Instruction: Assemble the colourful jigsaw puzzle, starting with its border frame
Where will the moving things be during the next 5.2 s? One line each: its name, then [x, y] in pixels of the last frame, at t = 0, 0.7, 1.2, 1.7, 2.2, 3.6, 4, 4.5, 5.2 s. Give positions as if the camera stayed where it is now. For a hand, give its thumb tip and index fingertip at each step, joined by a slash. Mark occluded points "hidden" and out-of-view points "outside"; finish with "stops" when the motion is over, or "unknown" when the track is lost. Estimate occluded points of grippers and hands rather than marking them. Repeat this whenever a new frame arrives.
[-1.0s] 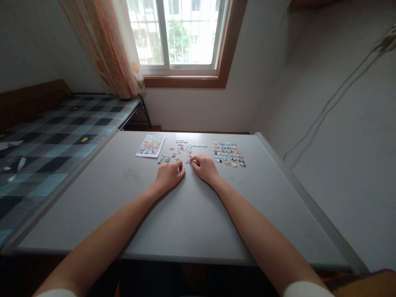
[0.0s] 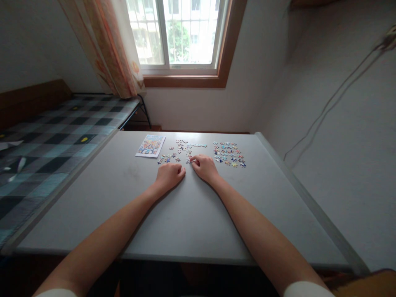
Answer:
small blue jigsaw piece: [167, 160] hidden hidden hidden hidden [175, 166] [177, 165] [185, 163] [188, 160]
left hand: [184, 169]/[179, 175] [176, 162]/[173, 161] [170, 162]/[167, 163] [171, 162]/[168, 162] [175, 165]/[175, 162] [173, 168]/[172, 166] [176, 168]/[175, 167] [187, 164]/[183, 165] [185, 168]/[188, 161]
right hand: [194, 163]/[190, 162] [194, 163]/[189, 162] [194, 162]/[189, 162] [194, 163]/[189, 163] [194, 162]/[189, 163] [194, 163]/[190, 162] [194, 162]/[190, 161] [186, 162]/[185, 164] [191, 160]/[188, 160]

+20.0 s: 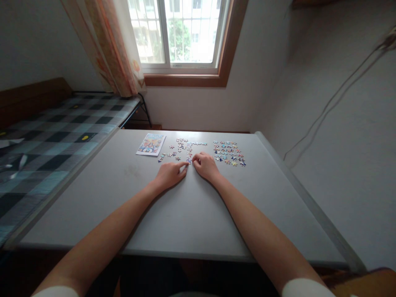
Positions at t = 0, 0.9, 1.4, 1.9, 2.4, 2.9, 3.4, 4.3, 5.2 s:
small dark blue jigsaw piece: [160, 160] [160, 160] [160, 160] [160, 160] [160, 160] [160, 160] [160, 160] hidden [175, 153]
left hand: [186, 169]/[189, 165] [186, 169]/[188, 164] [186, 169]/[188, 165] [186, 169]/[188, 165] [186, 169]/[188, 165] [186, 169]/[188, 165] [186, 169]/[188, 165] [165, 160]/[159, 158] [175, 156]/[176, 155]

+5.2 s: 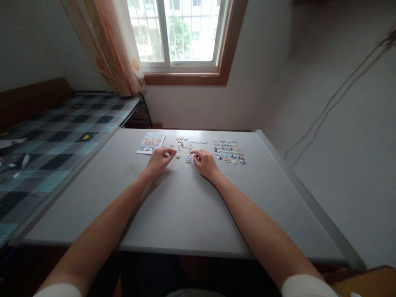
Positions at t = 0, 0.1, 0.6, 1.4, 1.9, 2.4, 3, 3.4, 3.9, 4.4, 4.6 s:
small dark blue jigsaw piece: [175, 152] [179, 154] [185, 159] [188, 158] stops
left hand: [175, 155]/[176, 153] [181, 156]/[180, 156] [186, 160]/[183, 161] [184, 165]/[187, 160] [186, 168]/[190, 165] [186, 168]/[190, 166] [184, 165]/[187, 160] [186, 168]/[188, 165] stops
right hand: [195, 157]/[189, 154] [191, 156]/[188, 155] [186, 160]/[185, 162] [191, 160]/[188, 161] [191, 161]/[188, 163] [191, 162]/[188, 162] [199, 158]/[195, 156] stops

